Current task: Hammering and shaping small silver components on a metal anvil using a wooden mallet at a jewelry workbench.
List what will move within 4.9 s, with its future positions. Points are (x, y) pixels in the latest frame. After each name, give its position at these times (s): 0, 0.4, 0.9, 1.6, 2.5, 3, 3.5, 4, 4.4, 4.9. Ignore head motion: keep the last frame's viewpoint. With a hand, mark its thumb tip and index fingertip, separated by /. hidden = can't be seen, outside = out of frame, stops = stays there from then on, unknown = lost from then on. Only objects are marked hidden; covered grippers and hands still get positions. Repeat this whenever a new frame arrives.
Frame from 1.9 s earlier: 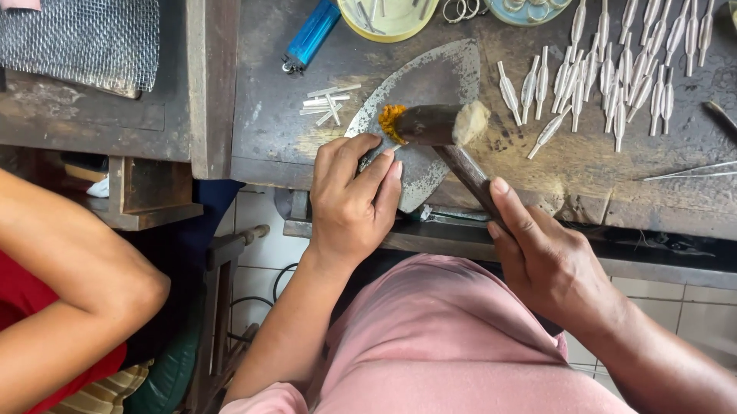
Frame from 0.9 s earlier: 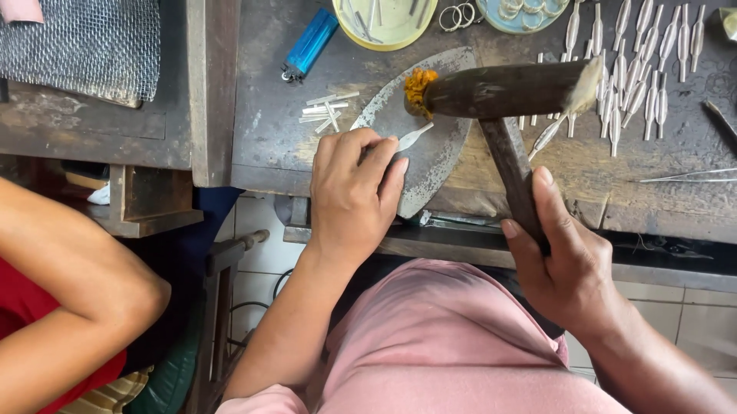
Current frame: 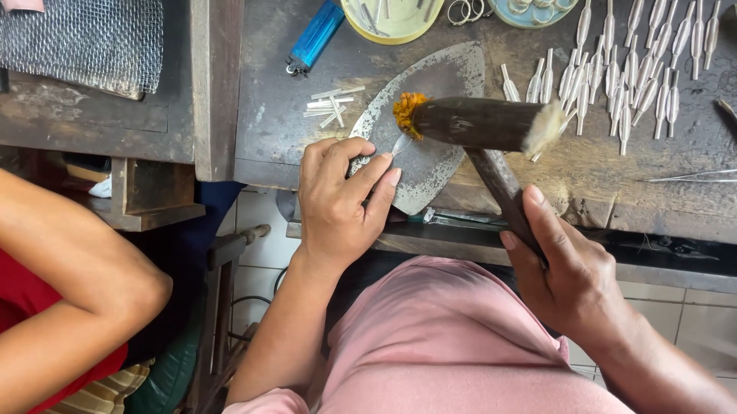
wooden hammer with orange-wrapped metal tip: (481, 152) (456, 152) (475, 144) (450, 164) (458, 159) (495, 137) (514, 127) (472, 131) (476, 132) (463, 146)
flattened leaf-shaped silver piece: (400, 144) (395, 151) (401, 145) (405, 139) (410, 130) (413, 126) (415, 120) (413, 119) (411, 124) (416, 133)
left hand: (395, 167)/(389, 157) (394, 171)/(388, 162) (398, 174)/(388, 166) (385, 168)/(380, 162) (392, 145)/(384, 168) (408, 156)/(398, 162) (433, 173)/(417, 150) (446, 179)/(420, 142) (451, 181)/(423, 143) (443, 183)/(424, 155)
right hand: (516, 241)/(536, 196) (501, 242)/(512, 194) (510, 234)/(527, 188) (497, 245)/(502, 199) (502, 245)/(518, 197) (519, 235)/(547, 185) (532, 233)/(563, 182) (505, 232)/(518, 182) (505, 230)/(521, 183) (501, 237)/(508, 189)

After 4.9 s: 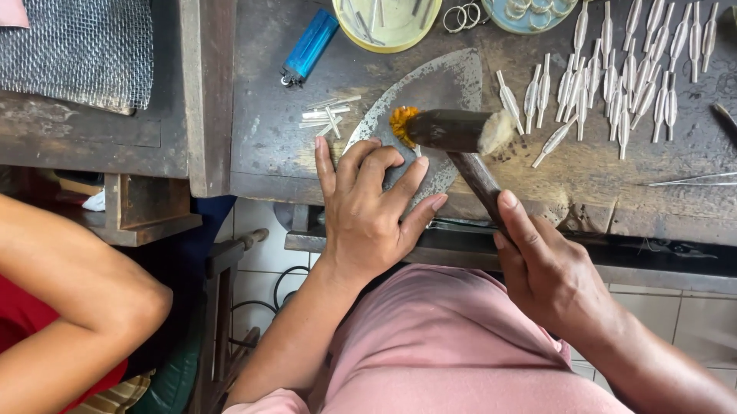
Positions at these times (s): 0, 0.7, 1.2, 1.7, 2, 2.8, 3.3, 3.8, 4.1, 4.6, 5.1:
wooden hammer with orange-wrapped metal tip: (463, 154) (460, 159) (477, 150) (508, 128) (525, 128) (460, 163) (491, 148) (471, 149) (499, 116) (501, 123) (515, 119)
flattened leaf-shaped silver piece: (416, 145) (418, 148) (418, 148) (417, 140) (420, 142) (388, 156) (408, 144) (409, 145) (410, 161) (414, 154) (393, 143)
left hand: (444, 195)/(424, 166) (408, 184)/(397, 170) (407, 184)/(396, 169) (387, 153)/(408, 133) (405, 137)/(397, 145) (374, 168)/(374, 168) (412, 183)/(396, 155) (415, 181)/(401, 157) (412, 190)/(398, 179) (405, 163)/(402, 176) (389, 151)/(389, 157)
right hand: (503, 246)/(510, 199) (506, 250)/(514, 204) (513, 244)/(530, 201) (528, 233)/(560, 186) (536, 238)/(571, 189) (500, 252)/(511, 208) (522, 245)/(540, 201) (511, 241)/(519, 195) (519, 221)/(548, 172) (519, 230)/(547, 178) (524, 232)/(557, 173)

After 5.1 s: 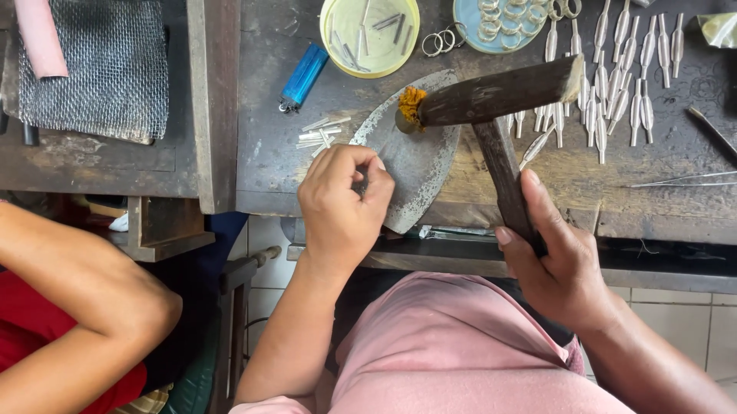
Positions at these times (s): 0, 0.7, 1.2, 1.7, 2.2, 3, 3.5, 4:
wooden hammer with orange-wrapped metal tip: (491, 131) (525, 77) (530, 81) (528, 75) (523, 73) (558, 66) (552, 66) (549, 68)
flattened leaf-shaped silver piece: (375, 158) (404, 97) (393, 112) (353, 95) (323, 69) (313, 60) (307, 55) (307, 55)
bunch of short silver rods: (394, 25) (394, 25) (394, 25) (394, 25) (394, 25) (394, 25) (404, 28) (365, 22)
left hand: (372, 165)/(371, 170) (401, 105)/(405, 91) (375, 114)/(390, 88) (347, 102)/(349, 82) (315, 78)/(317, 66) (396, 31)/(386, 11) (412, 34)/(396, 14) (351, 26)/(356, 21)
right hand: (508, 237)/(532, 179) (513, 198)/(551, 121) (508, 194)/(551, 118) (506, 197)/(550, 123) (505, 198)/(547, 123) (517, 192)/(571, 113) (517, 193)/(570, 118) (515, 193)/(568, 119)

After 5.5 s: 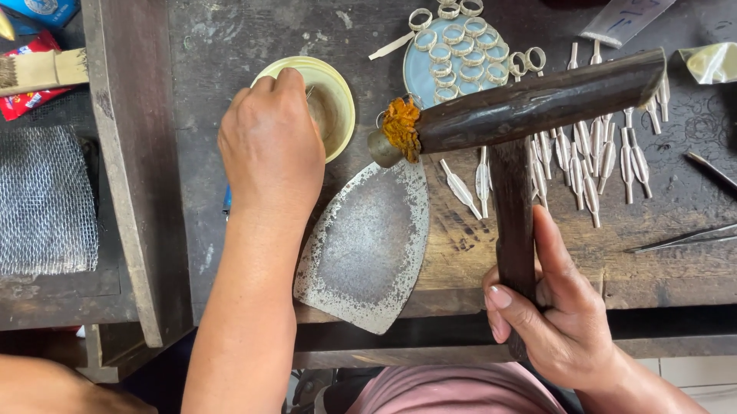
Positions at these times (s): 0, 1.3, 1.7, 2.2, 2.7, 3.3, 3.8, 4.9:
wooden hammer with orange-wrapped metal tip: (509, 155) (526, 142) (527, 154) (521, 153) (517, 151) (508, 148) (512, 150) (504, 211)
bunch of short silver rods: (309, 94) (370, 197) (372, 204) (366, 216) stops
short dark silver rod: hidden hidden hidden hidden (358, 253) (358, 253) (358, 253) (365, 275)
left hand: (283, 120)/(288, 115) (351, 217)/(359, 213) (365, 225)/(358, 229) (342, 245)/(343, 240) (334, 351)/(310, 396) outside outside (348, 300)/(344, 319)
right hand: (500, 295)/(545, 215) (503, 296)/(556, 214) (506, 302)/(560, 219) (503, 300)/(554, 213) (497, 298)/(550, 215) (491, 300)/(542, 211) (489, 293)/(536, 215) (496, 361)/(547, 268)

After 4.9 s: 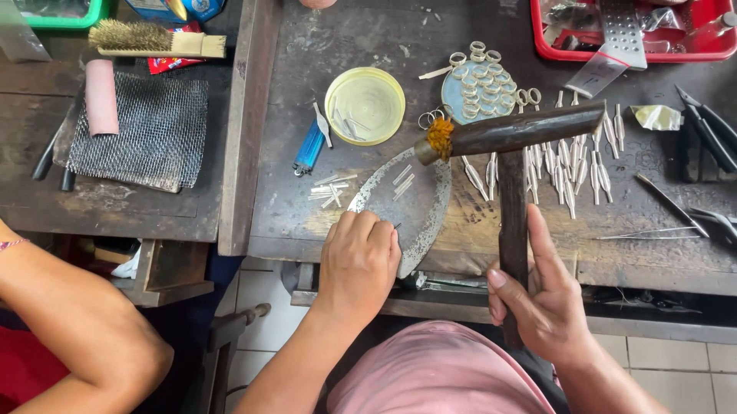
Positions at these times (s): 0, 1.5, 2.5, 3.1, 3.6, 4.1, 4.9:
wooden hammer with orange-wrapped metal tip: (511, 167) (436, 243) (441, 241) (457, 233) (459, 236) (460, 241) (454, 208)
short dark silver rod: (396, 227) (368, 234) hidden (388, 226) (385, 219) (385, 217) hidden
left hand: (388, 230)/(383, 245) (367, 236)/(363, 239) (386, 256)/(385, 257) (376, 230)/(378, 235) (370, 217)/(367, 237) (370, 217)/(368, 235) (380, 230)/(383, 233)
right hand: (497, 280)/(538, 209) (472, 304)/(470, 264) (472, 317)/(485, 272) (488, 310)/(501, 266) (488, 304)/(497, 265) (487, 301)/(497, 265) (470, 294)/(498, 251)

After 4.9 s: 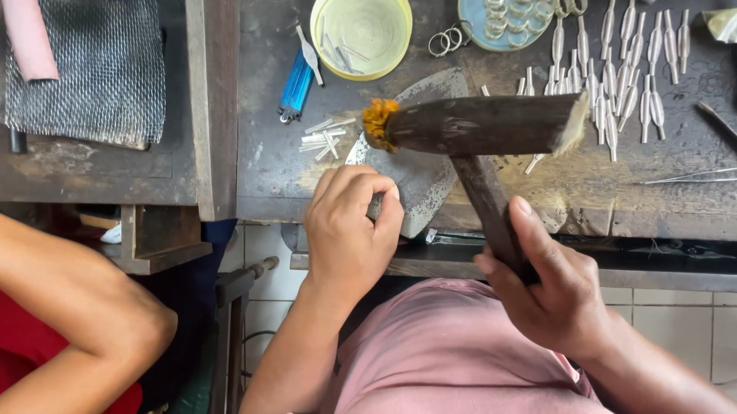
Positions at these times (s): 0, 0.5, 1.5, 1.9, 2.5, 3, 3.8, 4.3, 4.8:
wooden hammer with orange-wrapped metal tip: (472, 159) (370, 182) (437, 135) (447, 179) (454, 180) (443, 177) (459, 183) (445, 201) (465, 181)
short dark silver rod: hidden hidden (392, 162) (382, 168) (381, 165) (380, 163) (385, 173) (367, 183) (395, 178)
left hand: (384, 189)/(388, 194) (411, 224)/(422, 197) (372, 173)/(377, 183) (374, 172)/(365, 184) (372, 169)/(363, 187) (374, 171)/(364, 186) (375, 185)/(378, 176) (356, 186)/(359, 191) (403, 214)/(388, 185)
right hand: (489, 258)/(526, 210) (433, 240)/(443, 203) (480, 232)/(496, 172) (500, 259)/(501, 206) (500, 257)/(507, 212) (493, 254)/(495, 205) (503, 262)/(510, 217) (493, 270)/(493, 227) (505, 264)/(518, 218)

